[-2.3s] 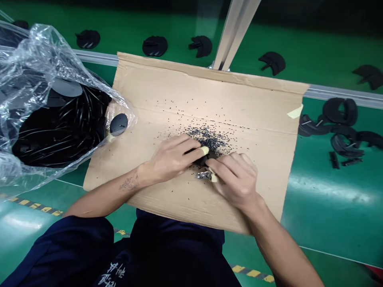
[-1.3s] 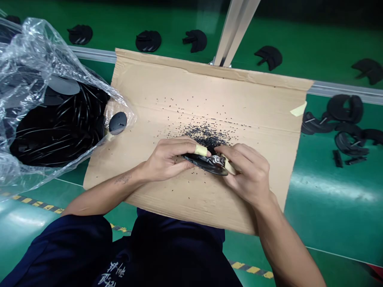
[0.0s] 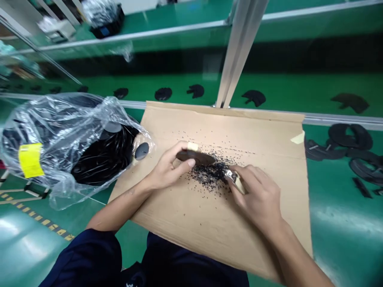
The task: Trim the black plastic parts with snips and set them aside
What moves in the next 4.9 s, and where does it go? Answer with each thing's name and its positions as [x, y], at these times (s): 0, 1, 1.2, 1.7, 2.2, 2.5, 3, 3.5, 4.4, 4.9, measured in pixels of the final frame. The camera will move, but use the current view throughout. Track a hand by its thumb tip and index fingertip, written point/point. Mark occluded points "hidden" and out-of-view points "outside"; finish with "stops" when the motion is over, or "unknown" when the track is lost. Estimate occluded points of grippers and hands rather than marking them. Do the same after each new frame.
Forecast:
yellow-handled snips: [233, 178] [228, 180] [239, 180] [239, 190] [254, 182] [251, 177] [242, 184] [244, 191] [242, 194] [230, 209]
round black plastic assembly: [196, 158] [182, 97] stops
notched black plastic part: [196, 91] [203, 67] [204, 63] [214, 174] [229, 178] [227, 173] [219, 183] [219, 189] [223, 194] [195, 185]
black oval plastic disc: [142, 151] [142, 151] [142, 151] [142, 151] [142, 151] [142, 151] [161, 162] [192, 179] [210, 183] [189, 177]
left hand: [194, 157]/[199, 149] [194, 77]/[195, 78] [193, 70]/[194, 73] [206, 139]/[199, 144] [189, 92]/[186, 87] [146, 118]/[146, 120] [141, 152]/[146, 152] [182, 168]/[193, 163] [214, 177]/[205, 152] [194, 181]/[187, 154]
right hand: [229, 175]/[226, 169] [233, 177]/[226, 171] [238, 175]/[232, 165] [230, 182]/[226, 181] [233, 177]/[232, 170] [226, 174]/[230, 169] [217, 184]/[225, 175] [216, 191]/[224, 177] [221, 198]/[221, 177] [209, 207]/[216, 211]

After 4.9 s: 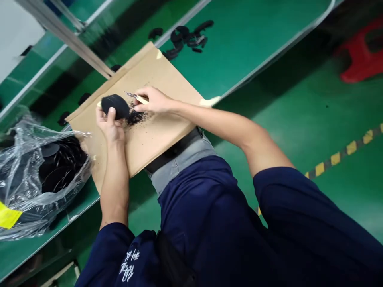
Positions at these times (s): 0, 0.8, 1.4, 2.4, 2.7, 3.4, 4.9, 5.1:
yellow-handled snips: [139, 98] [167, 88] [155, 83] [134, 89] [136, 94] [137, 93] [132, 90] [134, 93]
notched black plastic part: [117, 107] [111, 111] [116, 114] [123, 101] [125, 105] [126, 102] [117, 104] [121, 102]
black oval plastic disc: [111, 106] [107, 112] [112, 114] hidden hidden hidden hidden hidden
left hand: [111, 102]/[104, 101] [109, 109]/[101, 105] [111, 113]/[108, 108] [125, 99]/[123, 95] [126, 101]/[122, 98] [125, 100]/[123, 93] [120, 100]/[119, 97] [124, 100]/[122, 98]
right hand: [134, 109]/[135, 105] [163, 98]/[165, 99] [144, 91]/[154, 91] [131, 98]/[127, 96] [133, 104]/[127, 101] [133, 103]/[129, 99] [131, 99]/[125, 90] [136, 101]/[123, 93]

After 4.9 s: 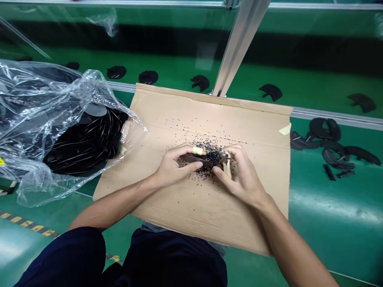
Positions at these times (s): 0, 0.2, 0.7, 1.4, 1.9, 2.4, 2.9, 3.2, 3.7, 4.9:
yellow-handled snips: [227, 163] [226, 168] [220, 173] [227, 170] [213, 192] [226, 173] [225, 175] [223, 176] [239, 165] [229, 168]
notched black plastic part: [195, 159] [203, 162] [202, 165] [202, 166] [215, 170] [213, 172] [214, 174] [214, 176] [206, 161] [201, 77]
notched black plastic part: [200, 81] [200, 81] [200, 81] [200, 81] [200, 81] [200, 81] [200, 81] [200, 81] [200, 81] [183, 65]
left hand: [204, 162]/[206, 153] [207, 167]/[208, 159] [208, 174]/[209, 164] [209, 173]/[208, 163] [201, 167]/[209, 165] [201, 170]/[214, 164] [202, 173]/[215, 167] [202, 175]/[216, 169] [200, 160]/[206, 154] [182, 75]/[182, 73]
right hand: [214, 167]/[219, 152] [216, 171]/[215, 154] [215, 174]/[215, 162] [218, 170]/[217, 163] [219, 178]/[211, 176] [224, 171]/[219, 162] [226, 170]/[218, 162] [225, 171]/[218, 164] [233, 164]/[227, 156] [228, 165]/[224, 154]

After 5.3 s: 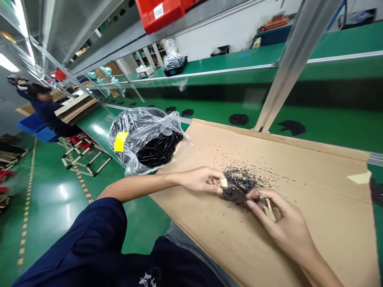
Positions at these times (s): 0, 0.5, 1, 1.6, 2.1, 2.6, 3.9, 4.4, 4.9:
yellow-handled snips: [267, 206] [272, 204] [276, 203] [279, 199] [270, 201] [270, 204] [265, 213] stops
notched black plastic part: [235, 195] [251, 195] [256, 197] [259, 197] [251, 195] [249, 194] [241, 197] stops
left hand: [225, 193]/[224, 193] [178, 139]/[178, 143] [175, 138]/[180, 135] [245, 191]/[243, 187] [242, 187]/[237, 179] [244, 187]/[240, 188] [244, 204]/[249, 192] [243, 203]/[246, 196] [241, 205]/[252, 190]
right hand: [247, 200]/[246, 194] [254, 194]/[254, 190] [256, 193]/[262, 195] [259, 192]/[262, 198] [250, 193]/[255, 196] [250, 195]/[254, 193] [247, 204]/[249, 201] stops

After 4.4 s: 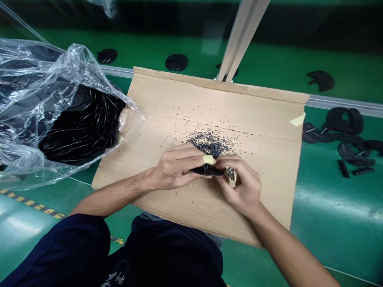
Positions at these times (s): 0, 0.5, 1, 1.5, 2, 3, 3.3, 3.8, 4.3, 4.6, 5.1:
yellow-handled snips: [230, 176] [232, 176] [232, 181] [235, 169] [227, 168] [219, 178] [245, 164] [230, 170] [227, 172] [228, 176] [238, 160]
notched black plastic part: [207, 170] [206, 168] [204, 183] [205, 161] [209, 166] [214, 161] [207, 157] [214, 172] [215, 174] [216, 178] [198, 113]
left hand: [211, 174]/[214, 165] [210, 180]/[221, 157] [212, 180]/[210, 176] [210, 169]/[216, 154] [205, 168]/[219, 160] [202, 159]/[210, 157] [200, 156]/[208, 151] [203, 167]/[216, 162] [205, 169]/[212, 164] [205, 170]/[212, 168] [192, 109]/[195, 109]
right hand: [213, 170]/[215, 169] [215, 169]/[217, 168] [213, 180]/[216, 175] [219, 165]/[219, 159] [223, 164]/[218, 159] [223, 167]/[216, 166] [236, 160]/[229, 156] [225, 166]/[221, 160] [230, 163]/[223, 160] [228, 166]/[224, 159] [233, 156]/[231, 155]

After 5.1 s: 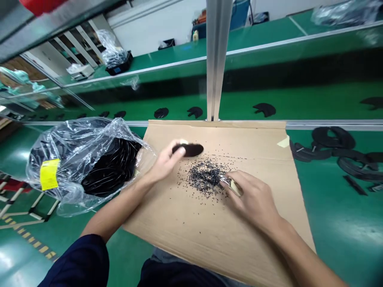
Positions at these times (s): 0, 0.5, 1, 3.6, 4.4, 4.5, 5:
yellow-handled snips: [230, 183] [226, 186] [234, 182] [243, 181] [234, 183] [233, 182] [230, 187]
notched black plastic part: [188, 149] [182, 115] hidden [162, 116] stops
notched black plastic part: [195, 112] [195, 112] [200, 106] [227, 177] [217, 184] [216, 184] [214, 186]
black oval plastic disc: hidden hidden hidden [204, 175] [197, 178] [197, 178] [199, 181]
left hand: [184, 146]/[189, 146] [180, 116]/[182, 116] [193, 113]/[192, 114] [203, 173]/[202, 171] [200, 179]/[195, 161] [200, 180]/[198, 164] [203, 181]/[206, 165]
right hand: [224, 180]/[224, 180] [226, 185]/[225, 180] [236, 180]/[226, 168] [220, 177]/[227, 176] [214, 181]/[219, 182] [214, 181]/[218, 182] [210, 184]/[215, 183]

